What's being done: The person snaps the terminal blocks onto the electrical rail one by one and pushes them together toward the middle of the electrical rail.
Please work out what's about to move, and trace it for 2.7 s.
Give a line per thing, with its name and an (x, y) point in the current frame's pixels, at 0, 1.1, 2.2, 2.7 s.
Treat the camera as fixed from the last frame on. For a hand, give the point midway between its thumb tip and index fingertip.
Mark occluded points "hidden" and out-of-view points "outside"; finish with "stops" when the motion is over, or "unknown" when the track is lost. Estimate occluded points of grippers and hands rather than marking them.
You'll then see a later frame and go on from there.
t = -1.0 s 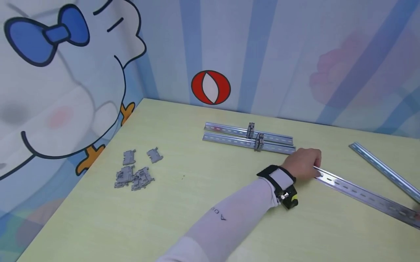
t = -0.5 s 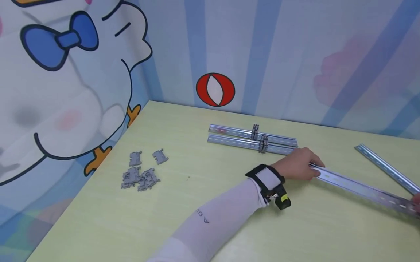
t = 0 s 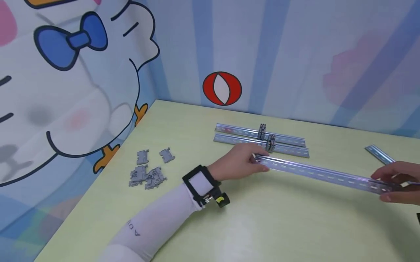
silver slotted metal rail: (324, 174) (258, 179) stops
left hand: (264, 162) (213, 169) (171, 154) (165, 154)
right hand: (359, 181) (291, 185) (294, 183) (294, 181)

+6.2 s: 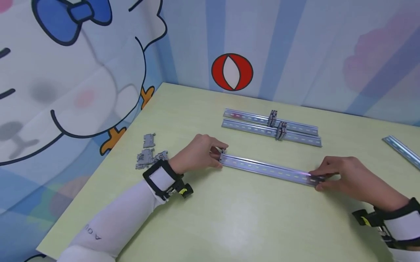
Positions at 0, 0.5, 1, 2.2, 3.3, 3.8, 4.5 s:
gray terminal block: (222, 155) (245, 161) (267, 165) (282, 170) stops
gray terminal block: (161, 157) (161, 157) (161, 157) (161, 157) (163, 158) (167, 151) (170, 153)
left hand: (224, 155) (245, 160) (266, 165) (277, 163) (169, 158) (172, 150) (177, 152)

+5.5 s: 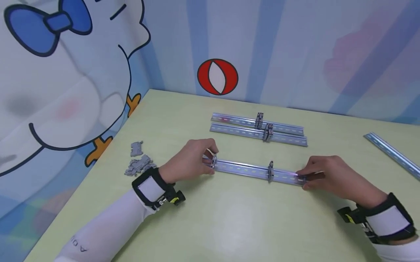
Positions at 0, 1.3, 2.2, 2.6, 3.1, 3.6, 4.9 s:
gray terminal block: (214, 162) (205, 158) (230, 163) (248, 165) (267, 169) (270, 168) (270, 170)
left hand: (215, 161) (207, 159) (229, 163) (246, 166) (266, 162) (269, 165) (255, 163)

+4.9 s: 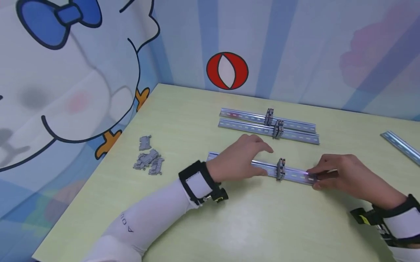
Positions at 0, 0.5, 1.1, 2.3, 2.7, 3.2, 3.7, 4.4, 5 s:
gray terminal block: (150, 156) (151, 154) (152, 152) (157, 150) (161, 148) (171, 150) (205, 160) (210, 154) (211, 153)
left hand: (264, 161) (199, 146) (155, 151) (161, 148) (168, 146) (178, 149) (208, 158) (214, 154) (213, 151)

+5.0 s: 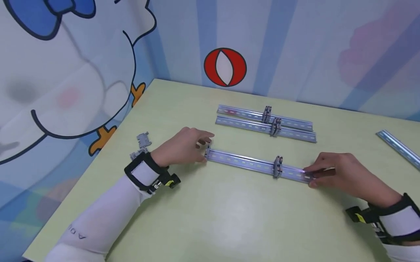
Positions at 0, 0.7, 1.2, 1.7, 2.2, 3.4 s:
silver slotted metal rail: (260, 166) (260, 166) (260, 166) (259, 166) (260, 166) (265, 155)
gray terminal block: (208, 151) (222, 155) (241, 159) (267, 164) (275, 166) (279, 156)
left hand: (211, 149) (223, 153) (240, 157) (264, 162) (272, 164) (226, 144)

